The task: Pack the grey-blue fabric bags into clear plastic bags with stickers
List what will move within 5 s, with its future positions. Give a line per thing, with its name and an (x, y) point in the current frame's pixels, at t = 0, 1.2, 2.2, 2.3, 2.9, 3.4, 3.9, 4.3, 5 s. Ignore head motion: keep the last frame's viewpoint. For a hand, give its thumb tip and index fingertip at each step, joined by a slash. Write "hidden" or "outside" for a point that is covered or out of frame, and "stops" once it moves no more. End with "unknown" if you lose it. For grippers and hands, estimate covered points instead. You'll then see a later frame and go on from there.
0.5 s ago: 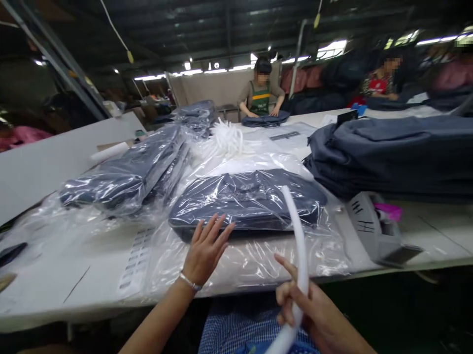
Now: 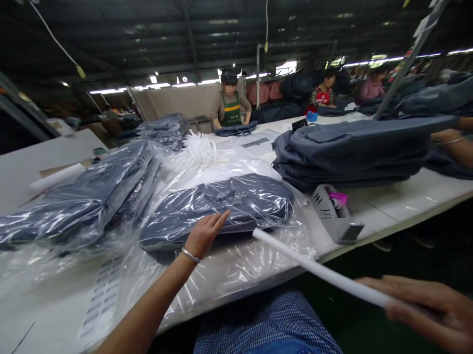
white foam strip: (362, 292) (212, 260) (225, 233) hidden hidden hidden hidden hidden hidden
grey-blue fabric bag in clear plastic: (220, 212) (221, 211) (219, 209) (219, 209) (221, 208) (219, 212) (219, 211) (214, 205) (214, 205)
left hand: (218, 228)/(229, 214) (205, 209)/(207, 207) (206, 226)/(209, 223) (207, 228)/(210, 225) (212, 243)/(218, 238) (217, 246)/(221, 247) (220, 255)/(222, 254) (221, 258)/(223, 259) (165, 274)/(135, 256)
right hand: (378, 312)/(357, 288) (185, 274)/(184, 271) (206, 244)/(200, 240) (210, 241)/(203, 235) unknown

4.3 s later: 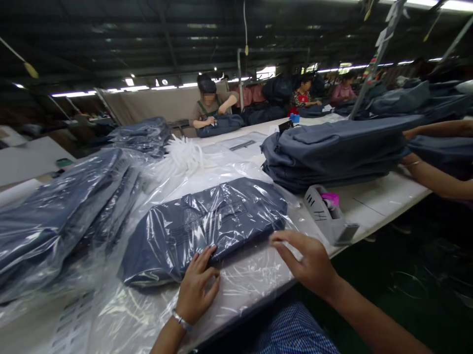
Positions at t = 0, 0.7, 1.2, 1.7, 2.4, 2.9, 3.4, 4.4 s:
grey-blue fabric bag in clear plastic: (205, 227) (205, 227) (205, 227) (205, 227) (205, 227) (205, 227) (205, 227) (207, 217)
white barcode sticker sheet: (72, 323) (72, 323) outside stops
left hand: (216, 278)/(219, 278) (149, 308)/(109, 292) outside (185, 254)/(181, 238) (183, 273)/(184, 251) (183, 273)/(183, 251) (184, 272)/(184, 251) (177, 301)/(177, 282)
right hand: (277, 246)/(270, 242) (246, 227)/(241, 213) (246, 227)/(241, 213) (244, 223)/(239, 209) (261, 244)/(249, 238) (267, 274)/(257, 275) (259, 263)/(251, 258) (243, 213)/(247, 218)

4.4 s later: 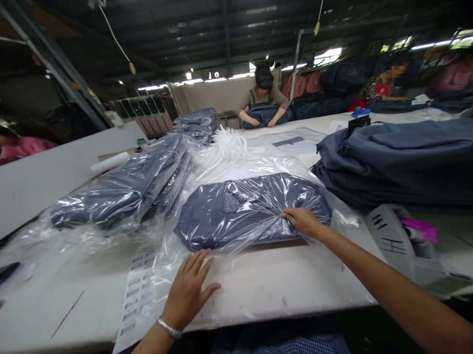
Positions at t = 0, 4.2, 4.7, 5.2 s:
left hand: (212, 278)/(214, 261) (180, 245)/(176, 241) (171, 229)/(174, 230) (180, 225)/(181, 222)

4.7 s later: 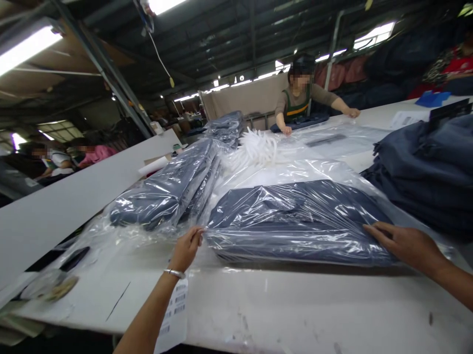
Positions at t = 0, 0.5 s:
left hand: (202, 234)/(204, 235) (211, 232)/(211, 227)

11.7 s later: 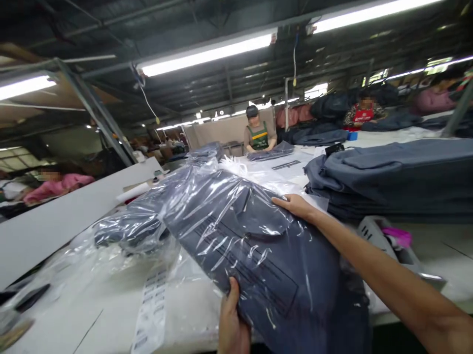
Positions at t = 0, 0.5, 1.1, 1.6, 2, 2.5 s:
grey-blue fabric bag in clear plastic: (262, 254) (270, 266) (283, 261) stops
white barcode sticker sheet: (152, 310) (152, 310) (151, 309) (152, 317) (156, 330) (158, 323)
left hand: (235, 278)/(241, 272) (302, 350)/(306, 347) (175, 302)/(172, 285) outside outside outside/(129, 351)
right hand: (272, 199)/(277, 210) (262, 219)/(262, 212) (267, 326)/(251, 299) (162, 336)/(163, 334) (148, 353)/(152, 349) (152, 349)/(152, 345)

